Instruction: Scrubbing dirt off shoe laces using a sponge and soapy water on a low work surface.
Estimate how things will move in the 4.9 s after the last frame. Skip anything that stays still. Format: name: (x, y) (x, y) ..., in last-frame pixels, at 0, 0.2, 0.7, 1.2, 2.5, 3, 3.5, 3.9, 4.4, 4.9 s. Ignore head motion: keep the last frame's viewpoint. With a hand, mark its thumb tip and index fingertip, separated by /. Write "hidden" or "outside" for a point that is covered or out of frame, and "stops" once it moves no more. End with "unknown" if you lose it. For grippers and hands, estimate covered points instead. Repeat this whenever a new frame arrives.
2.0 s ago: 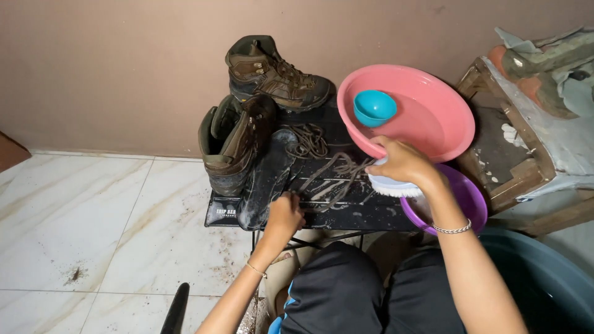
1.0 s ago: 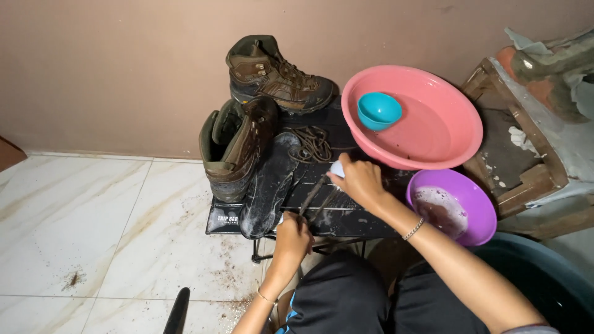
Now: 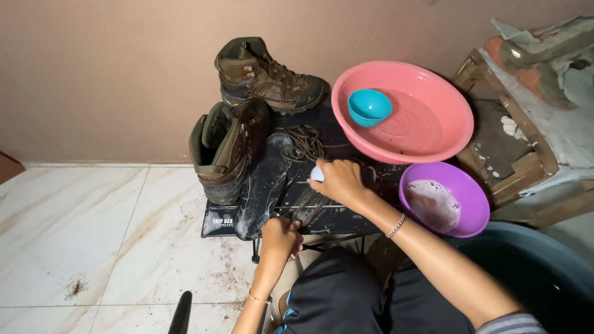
white scrub brush: (321, 176) (313, 198) (305, 205) (335, 172) (328, 177) (339, 171) (429, 196) (337, 179) (321, 182) (338, 168)
bundle of brown shoelace: (308, 206) (346, 175) (346, 174) (314, 199) (311, 209) (310, 199) (346, 186) (321, 193) (308, 194) (319, 194)
left hand: (301, 226)/(299, 231) (301, 226)/(298, 230) (295, 219)/(297, 227) (298, 222)/(293, 228) (293, 228)/(289, 228) (276, 196)/(273, 199) (336, 206)/(320, 183) (321, 200)/(314, 201) (309, 208)/(309, 207) (303, 216)/(303, 215)
right hand: (311, 183)/(323, 173) (302, 200)/(311, 191) (292, 212)/(300, 201) (323, 178)/(335, 165) (315, 180)/(333, 171) (326, 176)/(344, 170) (403, 190)/(419, 179) (325, 184)/(339, 177) (308, 188)/(322, 179) (327, 171)/(343, 164)

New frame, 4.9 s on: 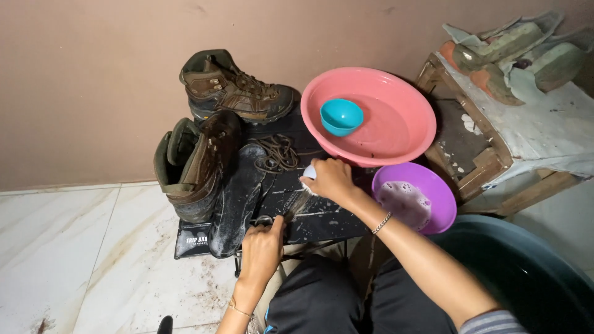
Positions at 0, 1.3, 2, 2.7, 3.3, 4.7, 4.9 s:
white scrub brush: (312, 176) (313, 178) (307, 180) (324, 165) (303, 190) (317, 176) (297, 202)
bundle of brown shoelace: (294, 204) (296, 209) (290, 215) (294, 206) (287, 219) (300, 199) (312, 182)
left hand: (280, 227)/(280, 227) (279, 228)/(275, 232) (272, 235)/(271, 242) (266, 188)/(269, 192) (265, 216)/(273, 217) (283, 212)/(282, 214) (283, 212)/(282, 216)
right hand: (301, 180)/(316, 171) (302, 183)/(316, 174) (294, 187)/(311, 176) (311, 161)/(328, 157) (295, 194)/(305, 181) (311, 183)/(323, 173) (287, 209)/(297, 198)

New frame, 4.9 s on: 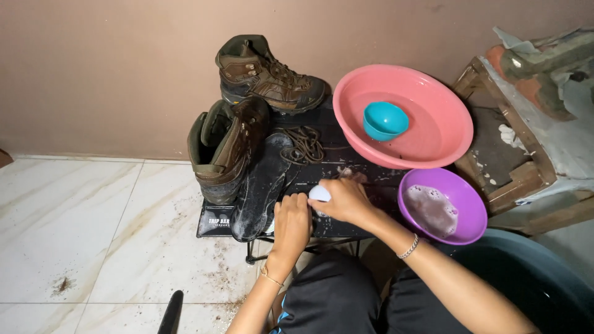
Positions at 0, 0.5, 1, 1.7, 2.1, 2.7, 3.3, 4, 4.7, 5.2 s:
white scrub brush: (322, 197) (338, 173) (329, 183) (437, 210) (325, 189) (315, 201) (313, 186) (306, 202) (310, 207) (337, 173)
bundle of brown shoelace: (340, 178) (321, 194) (317, 200) (333, 172) (324, 174) (330, 173) (311, 214) (337, 175) (338, 177) (313, 208)
left hand: (307, 205)/(305, 209) (303, 207)/(302, 208) (300, 208)/(303, 209) (332, 181)/(318, 168) (305, 196)/(308, 200) (305, 208)/(304, 214) (302, 220)/(299, 228) (304, 220)/(298, 222) (298, 218)/(294, 220) (290, 225)/(290, 226)
right hand: (311, 203)/(322, 193) (330, 178)/(343, 170) (321, 183)/(334, 176) (413, 203)/(426, 197) (316, 191)/(331, 185) (305, 208)/(320, 200) (302, 188)/(315, 180) (294, 202)/(303, 195) (300, 214)/(311, 205) (324, 173)/(341, 169)

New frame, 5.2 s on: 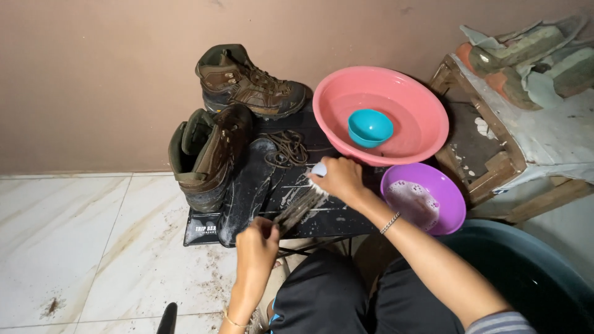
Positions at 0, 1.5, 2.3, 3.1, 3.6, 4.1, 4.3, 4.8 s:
white scrub brush: (320, 174) (293, 183) (324, 169) (316, 164) stops
bundle of brown shoelace: (297, 210) (295, 211) (303, 200) (326, 181) (322, 187) (321, 175) (332, 177) (342, 178)
small teal bowl: (370, 128) (370, 128) (370, 128) (370, 128) (370, 128) (370, 128) (373, 130) (384, 135)
left hand: (275, 228)/(275, 229) (285, 224)/(292, 216) (287, 199)/(285, 195) (337, 194)/(326, 177) (332, 197)/(327, 203) (322, 185)/(312, 186) (330, 190)/(322, 179) (347, 170)/(336, 170)
right hand: (307, 175)/(325, 170) (284, 188)/(300, 180) (324, 172)/(334, 159) (315, 140)/(327, 168) (310, 148)/(318, 169) (380, 127)/(390, 117) (378, 140)/(398, 129) (404, 136)/(399, 116)

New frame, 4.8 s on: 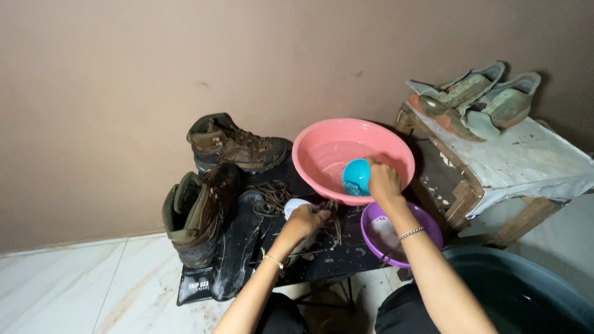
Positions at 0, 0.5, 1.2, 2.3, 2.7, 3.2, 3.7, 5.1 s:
white scrub brush: (296, 208) (296, 208) (296, 208) (296, 208) (296, 208) (327, 212) (355, 218) (282, 242)
bundle of brown shoelace: (325, 221) (321, 216) (318, 223) (316, 228) (290, 219) (293, 223) (310, 234) (312, 221)
small teal bowl: (358, 177) (320, 173) (309, 185) (316, 182) (331, 181) (311, 157) stops
left hand: (327, 212)/(319, 213) (319, 213)/(314, 212) (305, 211)/(302, 211) (301, 219)/(301, 216) (283, 208)/(284, 205) (280, 209)/(286, 203) (288, 239)/(283, 241) (278, 257)/(278, 255)
right hand: (377, 176)/(370, 159) (339, 175)/(335, 151) (319, 193)/(316, 162) (324, 179)/(328, 158) (339, 177)/(339, 170) (340, 208)/(339, 194) (356, 222)/(367, 211) (274, 248)/(287, 238)

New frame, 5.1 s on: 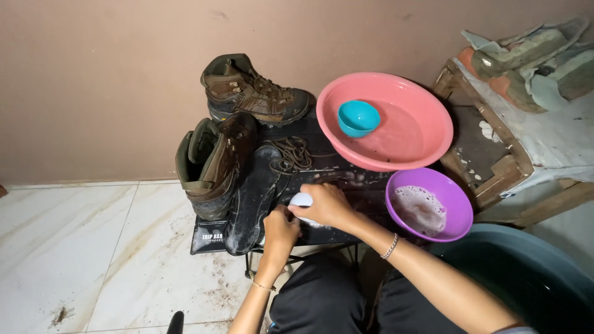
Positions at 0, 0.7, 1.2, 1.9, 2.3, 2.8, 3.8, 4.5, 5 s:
white scrub brush: (303, 205) (346, 173) (413, 199) (313, 183) (305, 217) (323, 179) (313, 187) (326, 175) (305, 197)
bundle of brown shoelace: (332, 184) (316, 197) (315, 194) (305, 210) (324, 181) (307, 215) (292, 196) (304, 198) (306, 215)
left hand: (293, 217)/(293, 216) (298, 231)/(294, 206) (292, 207)/(298, 209) (296, 217)/(301, 217) (294, 224)/(295, 219) (288, 238)/(288, 239) (305, 216)/(296, 208) (303, 219)/(300, 212) (313, 218)/(309, 219)
right hand: (291, 209)/(305, 200) (332, 177)/(348, 166) (388, 193)/(407, 185) (305, 190)/(317, 182) (290, 220)/(298, 209) (313, 182)/(329, 176) (303, 192)/(316, 186) (316, 171)/(329, 168) (296, 204)/(310, 196)

